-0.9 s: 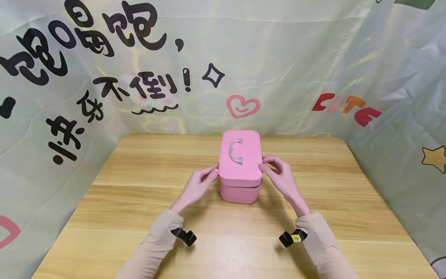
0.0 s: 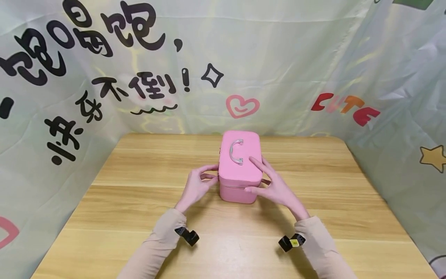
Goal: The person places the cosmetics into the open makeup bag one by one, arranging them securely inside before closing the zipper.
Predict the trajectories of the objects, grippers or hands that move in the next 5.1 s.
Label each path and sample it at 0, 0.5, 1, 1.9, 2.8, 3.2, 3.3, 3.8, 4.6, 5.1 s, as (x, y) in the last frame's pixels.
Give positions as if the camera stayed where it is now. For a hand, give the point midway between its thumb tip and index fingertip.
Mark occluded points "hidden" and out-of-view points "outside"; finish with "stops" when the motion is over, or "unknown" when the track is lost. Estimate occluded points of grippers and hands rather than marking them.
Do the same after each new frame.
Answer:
left hand: (222, 174) (221, 175) (222, 176) (220, 178) (222, 190) (222, 194) (223, 196) (234, 198) (242, 198) (229, 195)
right hand: (252, 173) (254, 172) (254, 175) (250, 176) (252, 177) (252, 177) (253, 177) (253, 177) (259, 179) (259, 178)

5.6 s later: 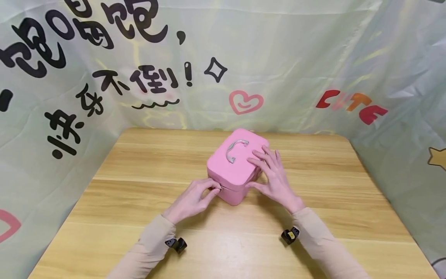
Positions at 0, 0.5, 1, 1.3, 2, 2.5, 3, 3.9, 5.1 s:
left hand: (224, 193) (225, 196) (225, 197) (229, 197) (232, 196) (218, 180) (213, 158) (218, 157) (217, 157)
right hand: (251, 173) (244, 174) (242, 174) (241, 174) (242, 175) (243, 175) (245, 176) (231, 196) (268, 173)

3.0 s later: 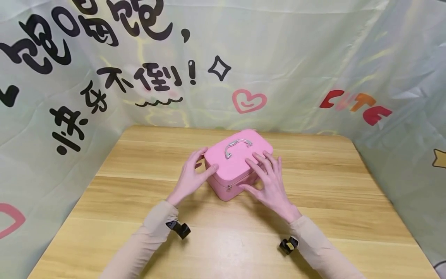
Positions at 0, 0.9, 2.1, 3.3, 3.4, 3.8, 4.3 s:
left hand: (216, 157) (221, 155) (220, 156) (215, 150) (220, 154) (228, 161) (221, 158)
right hand: (247, 175) (233, 195) (270, 172) (267, 187) (268, 187) (268, 187) (272, 187)

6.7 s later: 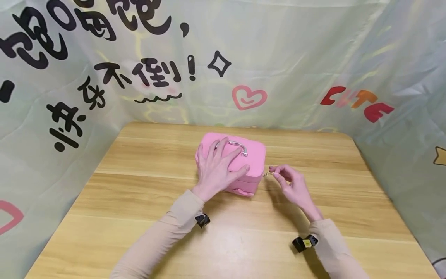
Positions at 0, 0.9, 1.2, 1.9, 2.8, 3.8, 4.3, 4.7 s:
left hand: (249, 158) (242, 163) (246, 166) (231, 166) (228, 162) stops
right hand: (278, 175) (268, 173) (268, 175) (263, 182) (260, 185) (248, 188) (249, 187) (253, 186)

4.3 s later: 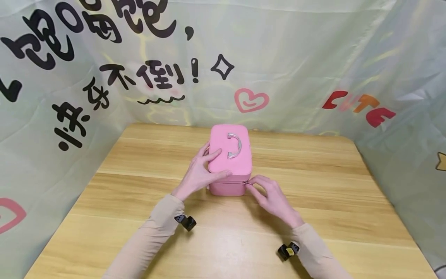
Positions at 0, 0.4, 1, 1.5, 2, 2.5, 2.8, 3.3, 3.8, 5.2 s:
left hand: (228, 161) (228, 161) (228, 162) (229, 162) (228, 161) (228, 159) (221, 149) (216, 136) (216, 136) unknown
right hand: (250, 189) (255, 189) (258, 187) (261, 179) (260, 172) (259, 170) (255, 167) (251, 168) (256, 163) unknown

